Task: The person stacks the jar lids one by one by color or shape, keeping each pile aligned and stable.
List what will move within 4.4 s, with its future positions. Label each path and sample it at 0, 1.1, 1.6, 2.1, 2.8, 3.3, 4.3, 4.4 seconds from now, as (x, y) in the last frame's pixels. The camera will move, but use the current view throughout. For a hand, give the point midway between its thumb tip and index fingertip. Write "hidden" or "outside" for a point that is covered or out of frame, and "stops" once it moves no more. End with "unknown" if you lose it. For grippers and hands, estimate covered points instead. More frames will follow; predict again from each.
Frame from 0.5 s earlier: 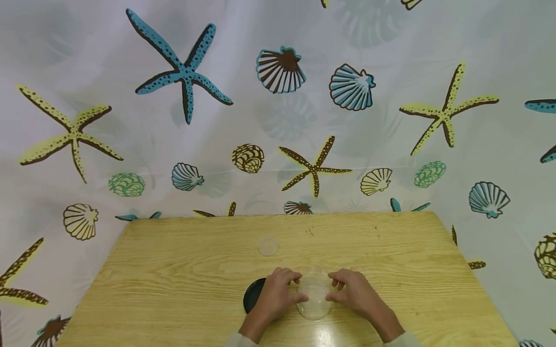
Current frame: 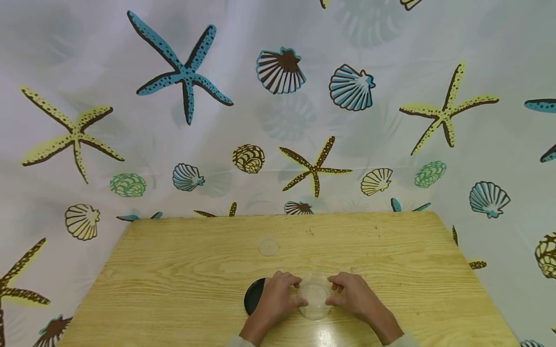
right hand: (307, 279) (306, 284) (307, 285) (306, 286) (309, 292) (306, 288) stops

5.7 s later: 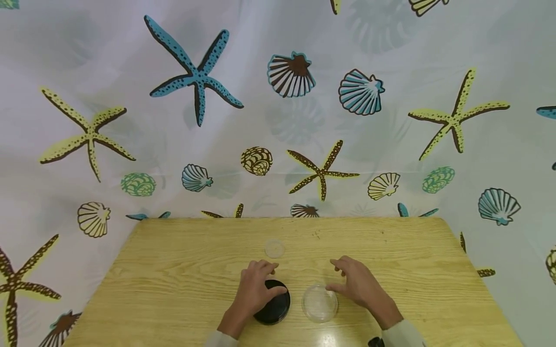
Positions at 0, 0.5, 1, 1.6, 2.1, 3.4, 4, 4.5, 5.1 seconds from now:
left hand: (268, 266) (259, 258) (256, 252) (254, 248) (254, 245) (256, 240) stops
right hand: (308, 264) (304, 258) (299, 253) (296, 247) (288, 242) (271, 236) (272, 238) (270, 240) (268, 243)

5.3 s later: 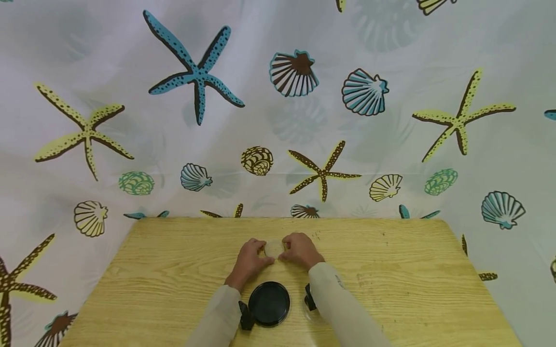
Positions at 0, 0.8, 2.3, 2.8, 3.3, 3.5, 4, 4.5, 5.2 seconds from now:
small translucent plastic lid: (275, 249) (275, 249) (276, 247) (278, 246) (282, 248) (282, 247) (288, 251) (293, 256) (299, 262)
left hand: (257, 243) (257, 243) (258, 240) (260, 240) (263, 241) (264, 241) (269, 243) (274, 247) (279, 253)
right hand: (268, 245) (270, 246) (268, 239) (269, 239) (272, 239) (273, 240) (278, 243) (284, 247) (290, 253)

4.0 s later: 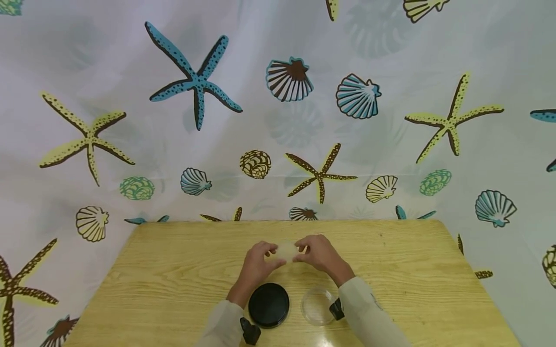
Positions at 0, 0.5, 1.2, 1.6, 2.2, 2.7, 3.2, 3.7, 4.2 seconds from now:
small translucent plastic lid: (287, 253) (292, 257) (298, 263) (302, 266) (308, 274) (311, 279) (315, 285) (316, 291) (319, 296)
left hand: (268, 245) (273, 249) (278, 255) (282, 258) (287, 264) (290, 269) (294, 275) (294, 279) (296, 285)
right hand: (277, 244) (283, 248) (289, 254) (293, 258) (298, 264) (300, 268) (304, 274) (305, 280) (307, 285)

